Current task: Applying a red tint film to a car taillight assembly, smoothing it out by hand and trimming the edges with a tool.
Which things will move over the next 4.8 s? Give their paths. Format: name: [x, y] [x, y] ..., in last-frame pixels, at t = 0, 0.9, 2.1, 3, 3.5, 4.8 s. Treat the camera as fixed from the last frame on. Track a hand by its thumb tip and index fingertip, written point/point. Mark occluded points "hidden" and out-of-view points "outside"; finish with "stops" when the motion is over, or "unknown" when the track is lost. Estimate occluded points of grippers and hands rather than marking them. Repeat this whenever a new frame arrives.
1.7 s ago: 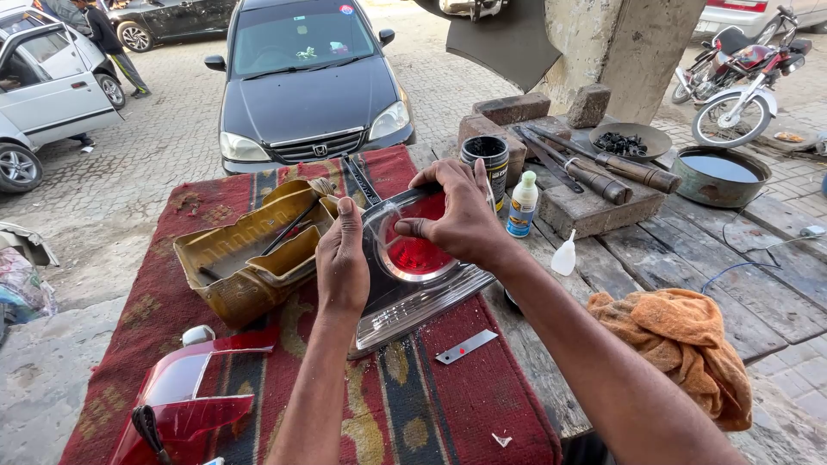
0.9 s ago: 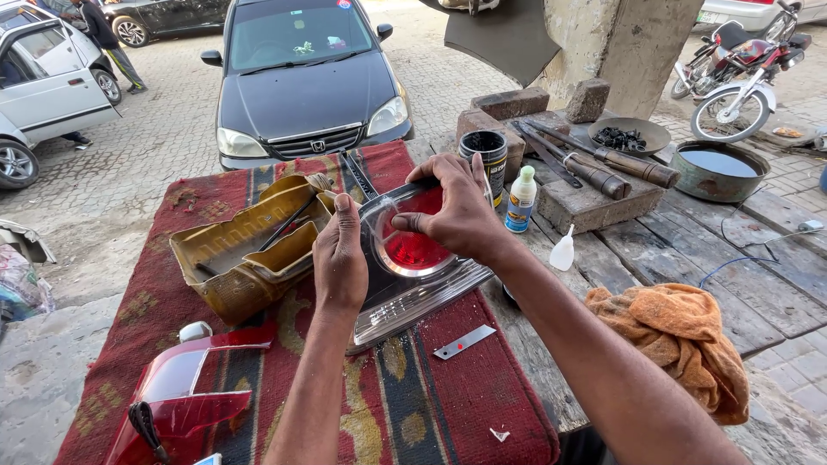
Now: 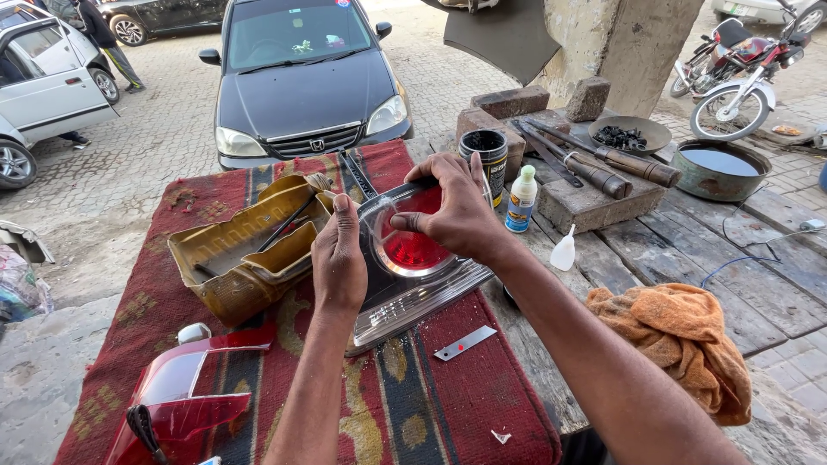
left hand: [343, 206]/[373, 214] [341, 203]/[371, 205] [339, 191]/[375, 226] [333, 210]/[358, 215] [336, 208]/[356, 207] [342, 196]/[374, 224]

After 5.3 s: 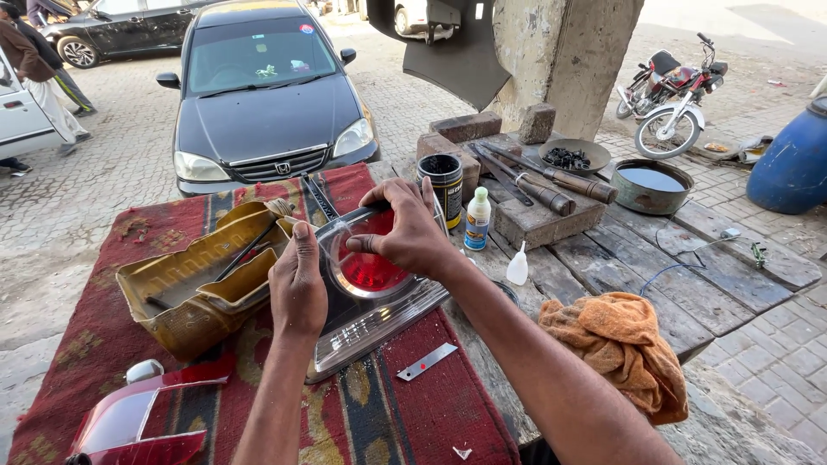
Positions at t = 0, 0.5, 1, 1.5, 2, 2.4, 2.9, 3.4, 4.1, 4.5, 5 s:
clear taillight assembly with round red lens: [367, 287] [367, 287] [368, 286] [368, 288] [368, 287] [370, 288] [370, 288] [373, 286] [371, 286] [381, 278] [383, 275]
silver utility knife blade: [426, 362] [426, 362] [426, 362] [426, 362] [426, 362] [426, 362] [426, 362] [426, 362] [426, 362] [426, 362] [405, 294]
left hand: [300, 229]/[327, 233] [298, 232]/[318, 225] [300, 232]/[323, 233] [305, 224]/[329, 253] [339, 237]/[335, 243] [336, 240]/[334, 245] [341, 242]/[335, 244] [354, 232]/[337, 245] [372, 234]/[341, 248] [324, 221]/[333, 259] [369, 241]/[337, 249]
right hand: [345, 244]/[363, 206] [344, 246]/[362, 207] [344, 246]/[362, 206] [344, 245]/[361, 204] [346, 245]/[363, 206] [347, 245]/[363, 206] [347, 252]/[363, 207] [350, 256]/[368, 206] [357, 256]/[373, 208] [421, 319]/[417, 313] [436, 349]/[420, 342]

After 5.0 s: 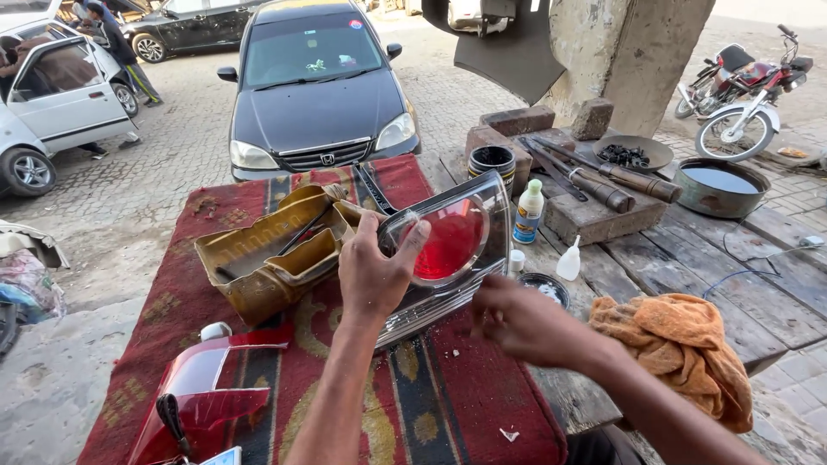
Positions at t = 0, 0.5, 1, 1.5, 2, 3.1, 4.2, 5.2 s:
clear taillight assembly with round red lens: [437, 258] [434, 258] [432, 259] [434, 258] [437, 262] [438, 260] [432, 265] [419, 263]
silver utility knife blade: [458, 278] [439, 203] [422, 210] [418, 206] [423, 210] [431, 210] [444, 184] [451, 241]
left hand: [427, 224]/[394, 231] [427, 237]/[395, 230] [431, 244]/[401, 232] [430, 249]/[403, 233] [439, 253]/[407, 233] [432, 255]/[405, 231] [428, 252]/[398, 229] [377, 201]/[377, 233]
right hand: [484, 334]/[468, 327] [445, 216]/[442, 201] [423, 215]/[423, 197] [425, 212]/[421, 193] [435, 212]/[423, 198] [433, 220]/[431, 198] [458, 198]/[453, 176] [453, 254]/[451, 252]

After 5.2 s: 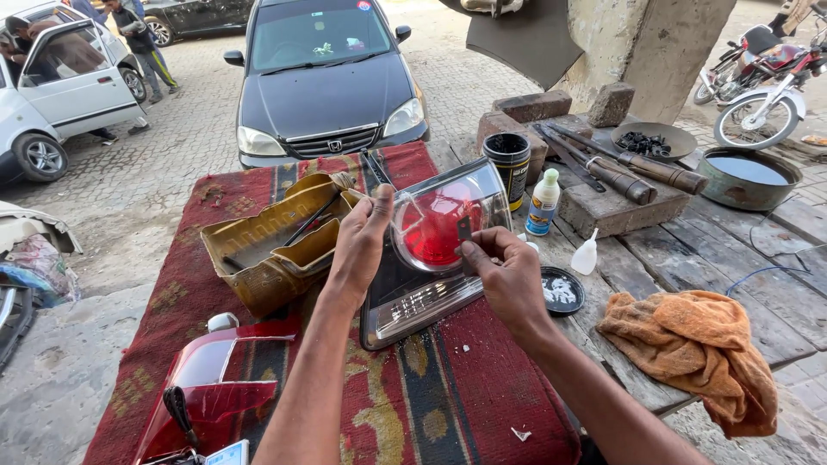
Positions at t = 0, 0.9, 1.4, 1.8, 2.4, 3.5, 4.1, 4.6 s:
clear taillight assembly with round red lens: [432, 256] [419, 257] [433, 272] stops
silver utility knife blade: [465, 234] [415, 207] [420, 217] [410, 217] [407, 216] [409, 218] [405, 230] [404, 223]
left hand: [388, 191]/[388, 224] [377, 199]/[388, 225] [385, 202]/[398, 226] [381, 208]/[398, 218] [368, 201]/[400, 224] [375, 203]/[403, 227] stops
right hand: [466, 247]/[465, 245] [420, 213]/[420, 210] [424, 223]/[421, 214] [417, 221]/[412, 217] [413, 219]/[411, 217] [417, 221]/[414, 220] [409, 235]/[406, 236] [411, 229]/[408, 226]

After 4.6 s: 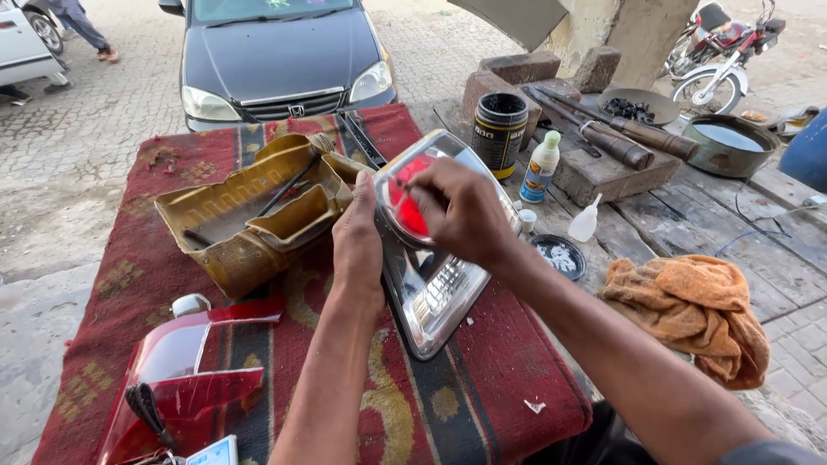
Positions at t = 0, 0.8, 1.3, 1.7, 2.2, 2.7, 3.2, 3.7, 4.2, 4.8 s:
silver utility knife blade: [404, 186] [399, 198] [408, 182] [399, 200] [410, 184] [427, 173] [414, 177] [413, 180] [401, 200] [405, 185]
left hand: [373, 167]/[403, 193] [363, 162]/[400, 201] [364, 156]/[404, 197] [362, 159]/[398, 201] [368, 161]/[406, 201] [375, 163]/[407, 194] [366, 162]/[400, 197] [360, 164]/[396, 207] [355, 164]/[391, 224] [360, 173]/[397, 225]
right hand: [413, 192]/[409, 189] [404, 204]/[400, 207] [417, 189]/[413, 190] [407, 209]/[404, 210] [419, 189]/[413, 191] [431, 182]/[425, 175] [421, 187]/[418, 184] [419, 188]/[415, 187] [403, 206]/[400, 208] [414, 195]/[408, 194]

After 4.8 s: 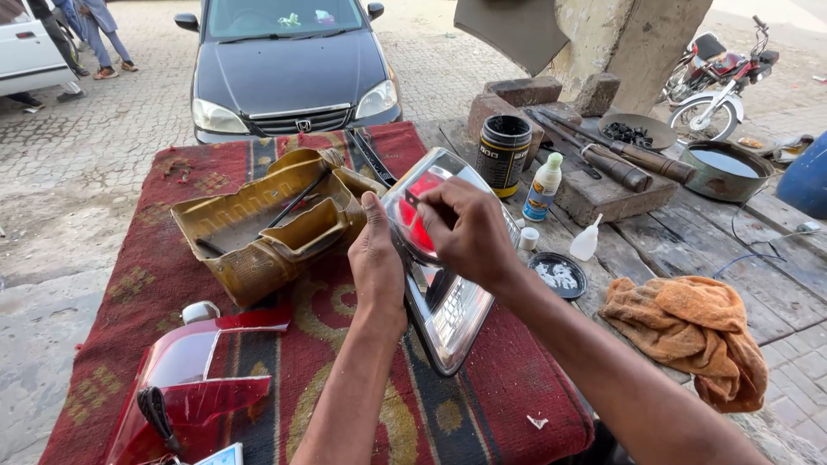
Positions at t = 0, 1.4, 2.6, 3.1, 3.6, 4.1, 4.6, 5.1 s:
silver utility knife blade: [413, 200] [412, 217] [415, 205] [414, 216] [413, 211] [421, 200] [417, 208] [408, 218]
right hand: [422, 209]/[416, 209] [414, 225]/[412, 224] [423, 211]/[418, 212] [416, 223]/[409, 221] [420, 217]/[416, 215] [429, 209]/[424, 207] [421, 216]/[417, 214] [415, 229]/[408, 232]

